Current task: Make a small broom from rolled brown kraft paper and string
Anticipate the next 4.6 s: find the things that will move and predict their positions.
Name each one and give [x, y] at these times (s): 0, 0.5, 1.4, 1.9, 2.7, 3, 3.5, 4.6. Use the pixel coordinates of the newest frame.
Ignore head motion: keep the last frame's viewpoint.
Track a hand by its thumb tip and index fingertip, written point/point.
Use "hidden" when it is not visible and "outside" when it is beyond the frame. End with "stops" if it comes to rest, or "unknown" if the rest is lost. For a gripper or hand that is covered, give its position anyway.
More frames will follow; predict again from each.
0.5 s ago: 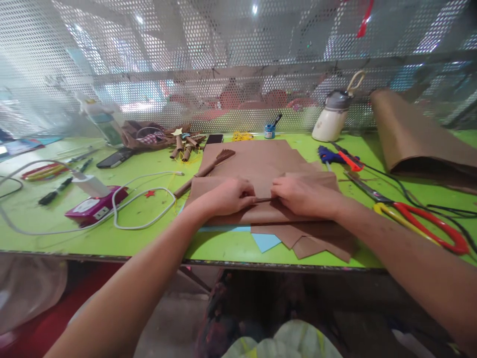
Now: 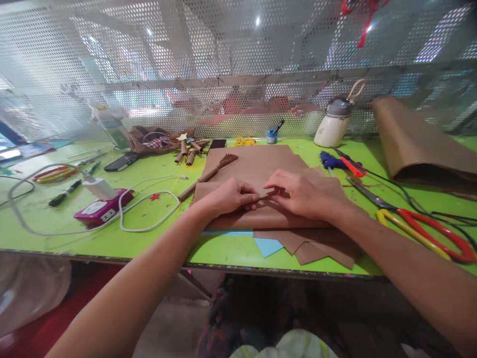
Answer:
small pleated brown kraft paper strip: [263, 197] [268, 198] [268, 197] [273, 187] [276, 183] [276, 183] [275, 179] [275, 179]
left hand: [261, 199]/[260, 207] [267, 199]/[263, 205] [267, 200]/[262, 207] [262, 192]/[254, 200] [265, 195]/[265, 196] stops
right hand: [273, 196]/[267, 194] [269, 195]/[273, 202] [272, 198]/[271, 202] [284, 176]/[280, 179] [280, 194]/[268, 184] [280, 192]/[268, 183] [279, 186]/[269, 177] [280, 188]/[270, 180]

